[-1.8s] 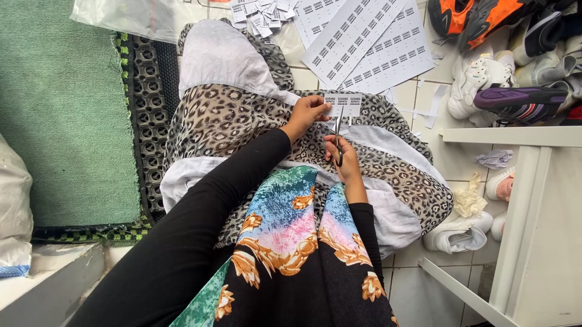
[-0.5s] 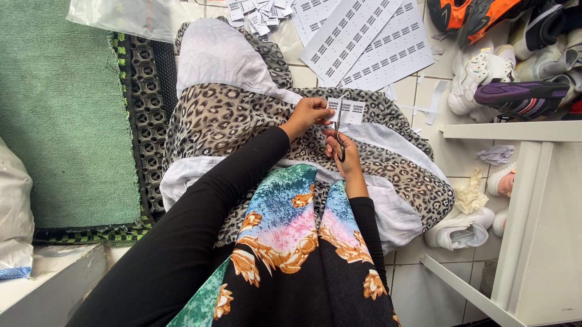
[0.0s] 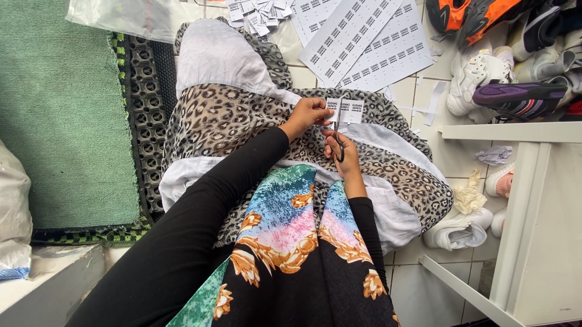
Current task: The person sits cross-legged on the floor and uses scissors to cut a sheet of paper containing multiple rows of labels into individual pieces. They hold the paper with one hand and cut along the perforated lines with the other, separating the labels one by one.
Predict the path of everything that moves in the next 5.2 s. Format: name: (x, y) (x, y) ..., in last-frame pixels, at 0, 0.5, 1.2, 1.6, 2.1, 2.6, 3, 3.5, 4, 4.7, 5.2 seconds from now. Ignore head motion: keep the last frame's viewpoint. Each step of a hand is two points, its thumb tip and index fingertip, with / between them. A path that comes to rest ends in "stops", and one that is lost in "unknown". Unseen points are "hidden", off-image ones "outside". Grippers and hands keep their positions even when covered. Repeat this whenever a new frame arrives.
black-handled scissors: (336, 134) (336, 135) (337, 135) (336, 135) (336, 134) (339, 131) (343, 127) (355, 130) (355, 130) (357, 133) (363, 132)
small piece of label paper: (346, 111) (345, 112) (346, 115) (345, 115) (348, 117) (341, 118) (341, 118) (341, 118) (342, 118) (336, 114) (340, 126)
single white cut label: hidden hidden hidden hidden (335, 114) (335, 114) (286, 26) hidden hidden hidden hidden
left hand: (332, 112)/(330, 110) (333, 114)/(329, 112) (334, 117)/(328, 115) (333, 117)/(328, 116) (335, 118)/(329, 117) (336, 119)/(331, 117) (289, 36)/(283, 26) (329, 123)/(336, 109) (326, 125)/(332, 111) (329, 109)/(329, 105) (334, 120)/(337, 115)
right hand: (328, 135)/(325, 132) (326, 136)/(324, 134) (326, 134)/(325, 134) (325, 134)/(326, 135) (326, 132)/(326, 129) (326, 130)/(326, 129) (330, 130)/(329, 129) (342, 126)/(343, 128) (339, 127)/(343, 128) (342, 127)/(349, 127) (345, 131)/(355, 125)

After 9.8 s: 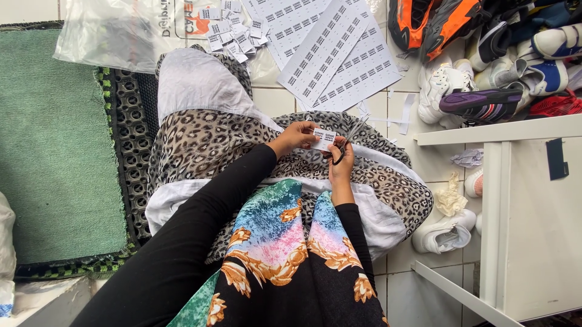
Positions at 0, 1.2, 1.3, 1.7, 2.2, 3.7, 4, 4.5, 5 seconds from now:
black-handled scissors: (346, 142) (321, 147) stops
small piece of label paper: (324, 140) (314, 120) (315, 120) (318, 121) stops
left hand: (320, 140)/(322, 131) (308, 114)/(308, 119) (309, 115)/(310, 118) (314, 121)/(312, 119) (315, 126)/(313, 120) (314, 127)/(312, 122) stops
right hand: (329, 144)/(337, 138) (309, 148)/(309, 145) stops

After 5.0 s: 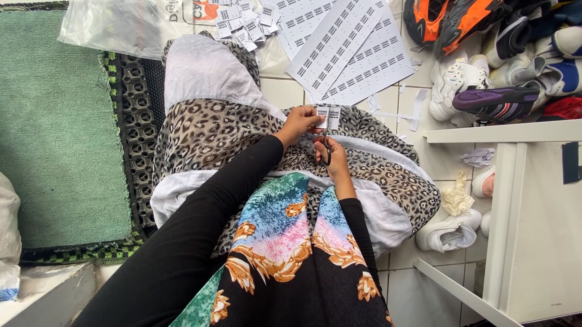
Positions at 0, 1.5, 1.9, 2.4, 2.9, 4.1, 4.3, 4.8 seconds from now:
black-handled scissors: (326, 141) (326, 141) (326, 141) (326, 141) (327, 141) (330, 138) (333, 138) (349, 135)
single white cut label: hidden hidden hidden hidden (324, 122) (319, 114) (284, 59) hidden
left hand: (324, 118)/(320, 119) (325, 122)/(322, 123) (325, 123)/(321, 124) (325, 124)/(322, 125) (325, 124)/(321, 125) (322, 116)/(319, 118) (290, 66)/(290, 69) (327, 128)/(335, 114)
right hand: (315, 141)/(315, 140) (314, 138)/(316, 143) (315, 138)/(315, 142) (316, 138)/(316, 137) (315, 139)/(316, 139) (317, 137)/(318, 140) (320, 135)/(322, 137) (336, 133)/(338, 136)

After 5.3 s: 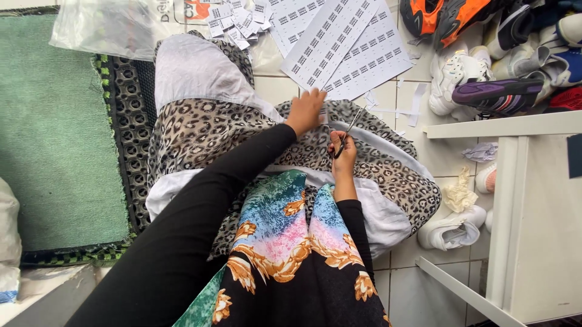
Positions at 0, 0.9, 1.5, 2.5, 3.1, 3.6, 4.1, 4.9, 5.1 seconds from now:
black-handled scissors: (346, 135) (345, 136) (342, 132) (337, 137) (337, 139) (332, 156) (329, 152) (328, 146) (328, 146)
long two-row label strip: (329, 41) (329, 41) (329, 41) (339, 40) (341, 37) (338, 73) (325, 78) stops
left hand: (320, 118)/(323, 96) (315, 130)/(325, 112) (284, 60)/(265, 26) (307, 84)/(302, 76) (317, 77)/(313, 74) (320, 108)/(314, 101) (322, 125)/(315, 114) stops
right hand: (332, 130)/(335, 133) (330, 131)/(333, 135) (326, 132)/(329, 132) (319, 136)/(325, 136) (318, 138)/(326, 136) (317, 155)/(319, 153) (318, 153)/(317, 153) (320, 148)/(316, 147) (320, 148)/(316, 147)

